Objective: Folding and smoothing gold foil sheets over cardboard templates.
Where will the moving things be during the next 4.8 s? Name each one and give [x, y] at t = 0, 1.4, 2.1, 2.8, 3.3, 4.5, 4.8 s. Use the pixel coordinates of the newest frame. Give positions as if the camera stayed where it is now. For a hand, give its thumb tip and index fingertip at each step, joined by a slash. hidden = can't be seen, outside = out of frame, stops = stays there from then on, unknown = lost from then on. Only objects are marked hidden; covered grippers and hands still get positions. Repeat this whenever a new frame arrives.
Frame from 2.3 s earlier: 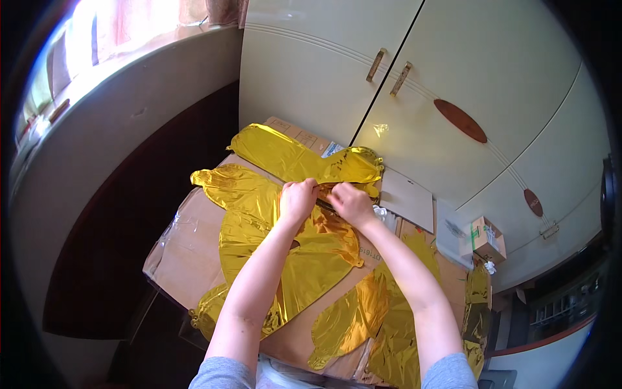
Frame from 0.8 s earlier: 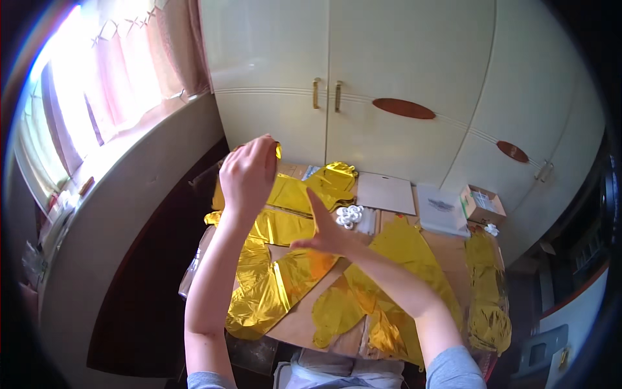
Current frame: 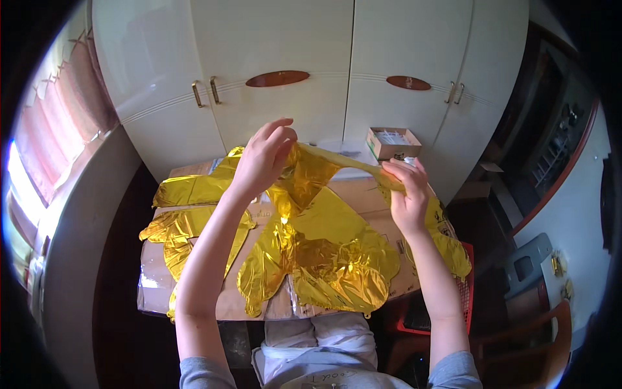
gold foil balloon sheet: [311, 175] [322, 245] stops
left hand: [288, 144]/[291, 136] [295, 275]/[298, 267] [302, 271]/[303, 258] unknown
right hand: [395, 178]/[385, 167] [363, 303]/[358, 299] [364, 303]/[358, 298] [364, 293]/[361, 278] [342, 225]/[350, 212] [342, 239]/[338, 226] [339, 244]/[334, 224]

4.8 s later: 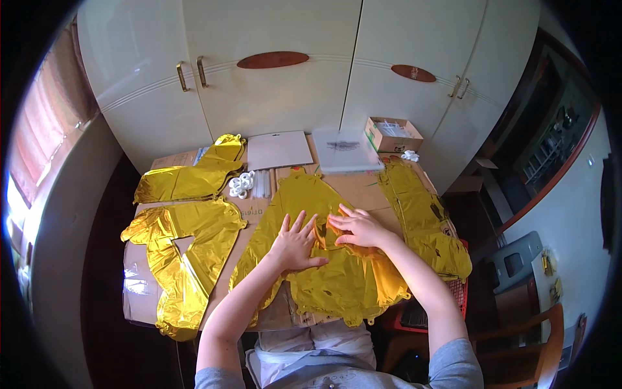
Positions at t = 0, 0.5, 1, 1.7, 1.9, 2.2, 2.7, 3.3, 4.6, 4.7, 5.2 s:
left hand: [326, 262]/[314, 225] [313, 235]/[313, 208] [330, 239]/[337, 225] [333, 243]/[334, 216] [334, 244]/[334, 216] stops
right hand: [336, 244]/[330, 221] [336, 249]/[328, 210] [339, 253]/[328, 207] [349, 266]/[338, 213] [375, 270]/[386, 235] [401, 306]/[394, 313] [393, 294]/[394, 295] [362, 299]/[376, 298] [334, 313]/[325, 289] [335, 314]/[325, 291] [332, 317]/[318, 298]

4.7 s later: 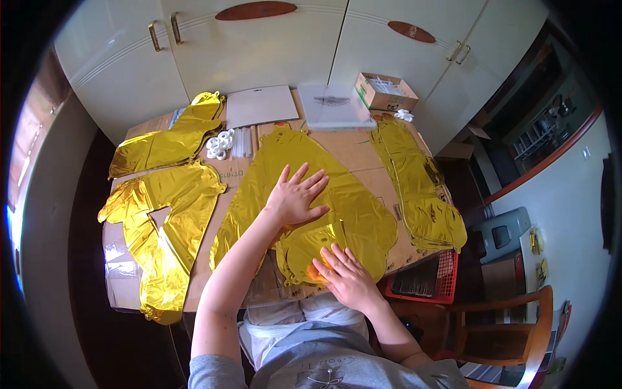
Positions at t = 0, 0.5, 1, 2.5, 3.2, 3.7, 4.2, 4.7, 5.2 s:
right hand: [325, 284]/[314, 259] [323, 287]/[307, 268] [323, 288]/[307, 271] [343, 273]/[337, 224] [347, 284]/[342, 230] [362, 283]/[364, 286] [339, 291]/[340, 289] [344, 284]/[343, 273] [340, 267]/[335, 233]

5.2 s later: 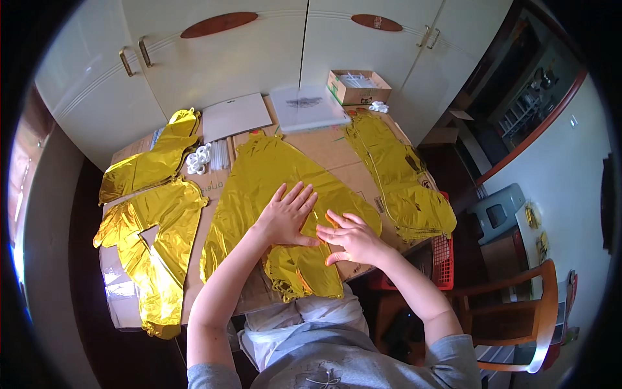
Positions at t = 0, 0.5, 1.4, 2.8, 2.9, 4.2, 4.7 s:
gold foil balloon sheet: [288, 214] [287, 216] [286, 216] [285, 216] [285, 216] [285, 230] [284, 228]
right hand: [328, 266]/[319, 233] [339, 282]/[332, 264] [345, 292]/[340, 287] [352, 291]/[340, 278] [353, 294]/[341, 281] [332, 250]/[328, 224] [362, 241]/[376, 211]

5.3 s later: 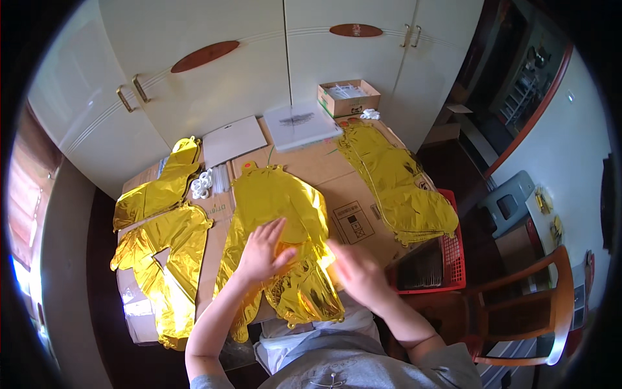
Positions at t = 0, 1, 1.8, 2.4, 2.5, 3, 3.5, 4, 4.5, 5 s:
left hand: [296, 252]/[281, 218] [282, 240]/[273, 209] [281, 243]/[274, 210] [288, 232]/[277, 201] [294, 221]/[279, 194] [289, 185]/[280, 185] [286, 183]/[282, 182] [285, 181]/[279, 180] [311, 213]/[303, 190] [310, 224]/[295, 191]
right hand: [337, 261]/[330, 242] [312, 240]/[307, 221] [315, 259]/[308, 230] [317, 261]/[311, 232] [317, 261]/[311, 231] [317, 261]/[310, 232] [318, 262]/[310, 232] [318, 263]/[310, 237] stops

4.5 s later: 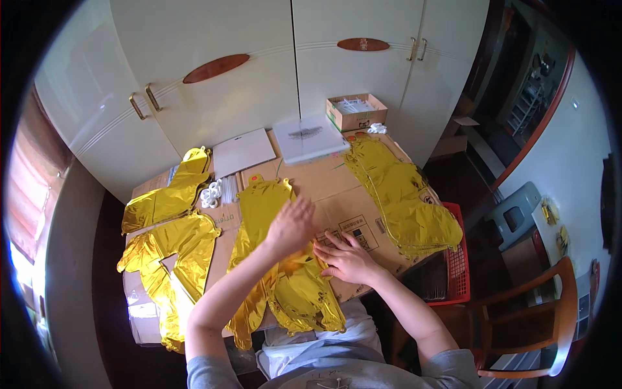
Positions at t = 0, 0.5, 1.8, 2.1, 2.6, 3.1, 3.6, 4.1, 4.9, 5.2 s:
right hand: [321, 274]/[316, 252] [321, 275]/[315, 250] [331, 269]/[326, 261] [322, 263]/[319, 252] [328, 273]/[327, 263] [334, 279]/[334, 272] [325, 268]/[320, 250] [338, 282]/[329, 271] [325, 243]/[314, 235] [320, 241]/[310, 235]

